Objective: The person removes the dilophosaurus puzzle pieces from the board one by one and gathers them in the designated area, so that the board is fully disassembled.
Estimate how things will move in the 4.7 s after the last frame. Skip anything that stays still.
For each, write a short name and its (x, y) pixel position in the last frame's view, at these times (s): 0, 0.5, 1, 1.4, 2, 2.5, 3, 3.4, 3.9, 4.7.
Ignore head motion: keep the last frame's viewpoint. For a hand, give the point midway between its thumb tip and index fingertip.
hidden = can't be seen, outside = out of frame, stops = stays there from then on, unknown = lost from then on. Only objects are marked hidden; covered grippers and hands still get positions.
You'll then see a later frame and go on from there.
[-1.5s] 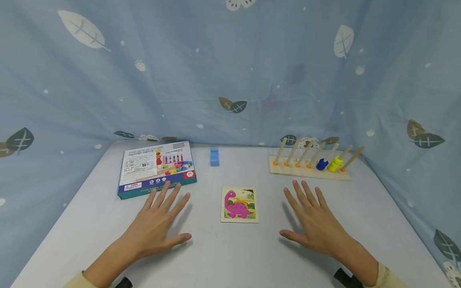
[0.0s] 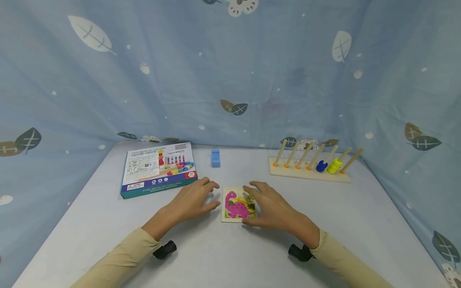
left hand: (217, 199) (222, 198) (228, 197) (231, 198) (232, 199) (231, 200) (232, 199) stops

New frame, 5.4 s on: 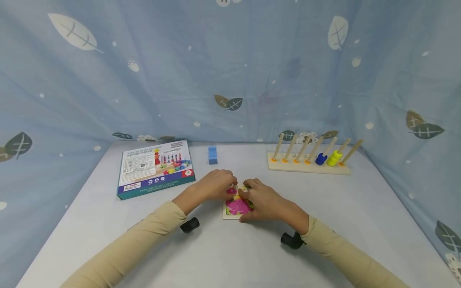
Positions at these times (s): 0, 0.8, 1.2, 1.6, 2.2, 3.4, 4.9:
wooden dinosaur puzzle board: (240, 202) (241, 202) (247, 203) (252, 203) (252, 203) (253, 203) (256, 203)
pink dinosaur head puzzle piece: (231, 191) (217, 190) (206, 193) stops
left hand: (233, 194) (221, 194) (208, 197) (206, 198) (207, 199) (212, 196) (252, 193)
right hand: (237, 209) (238, 210) (244, 210) (250, 210) (250, 210) (261, 209) (263, 211)

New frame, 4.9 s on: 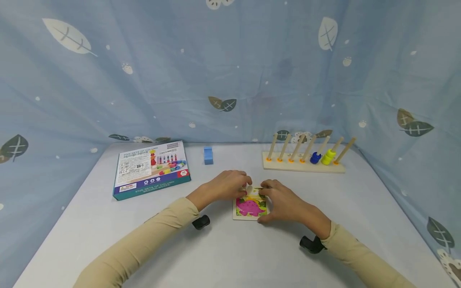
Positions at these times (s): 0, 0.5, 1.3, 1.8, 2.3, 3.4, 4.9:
cream puzzle piece with pink tip: (250, 191) (250, 191) (252, 190) (252, 191) (253, 190) (254, 191) (247, 179)

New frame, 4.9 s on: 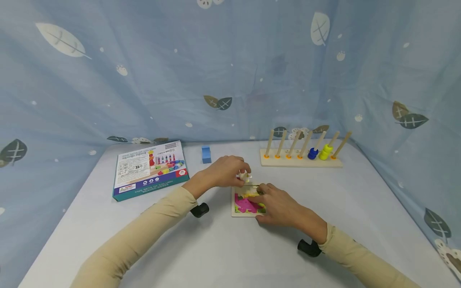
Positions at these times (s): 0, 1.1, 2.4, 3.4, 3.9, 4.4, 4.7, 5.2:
wooden dinosaur puzzle board: (249, 200) (253, 200) (258, 200) (266, 202) stops
cream puzzle piece with pink tip: (244, 177) (220, 189) stops
green foliage corner puzzle piece: (257, 190) (257, 190) (257, 190) (257, 190) (257, 190) (277, 187) stops
left hand: (245, 181) (220, 193) (225, 188) (258, 193) (268, 187) (273, 188) stops
right hand: (251, 211) (256, 211) (262, 205) (270, 204) (270, 215) stops

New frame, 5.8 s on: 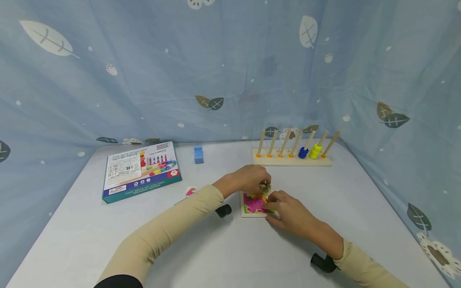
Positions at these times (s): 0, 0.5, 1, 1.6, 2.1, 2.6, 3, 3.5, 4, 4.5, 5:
green foliage corner puzzle piece: (264, 186) (251, 179) (235, 180) (228, 188) stops
left hand: (265, 191) (253, 184) (238, 183) (231, 193) (229, 193) (229, 191) (232, 190) (236, 192) (245, 193) (249, 197) (250, 198)
right hand: (264, 216) (261, 204) (256, 205) (256, 202) (255, 201) (258, 200) (256, 203) (256, 205) stops

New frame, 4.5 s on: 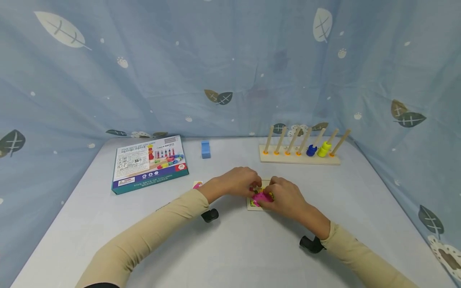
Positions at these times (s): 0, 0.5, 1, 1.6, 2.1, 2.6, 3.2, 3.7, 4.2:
pink and green puzzle piece: (256, 192) (257, 192) (258, 192) (258, 190) (242, 175) (220, 176) (202, 186) (196, 196) (194, 197)
left hand: (256, 193) (257, 195) (257, 195) (259, 193) (245, 180) (223, 181) (206, 191) (198, 202) (198, 205)

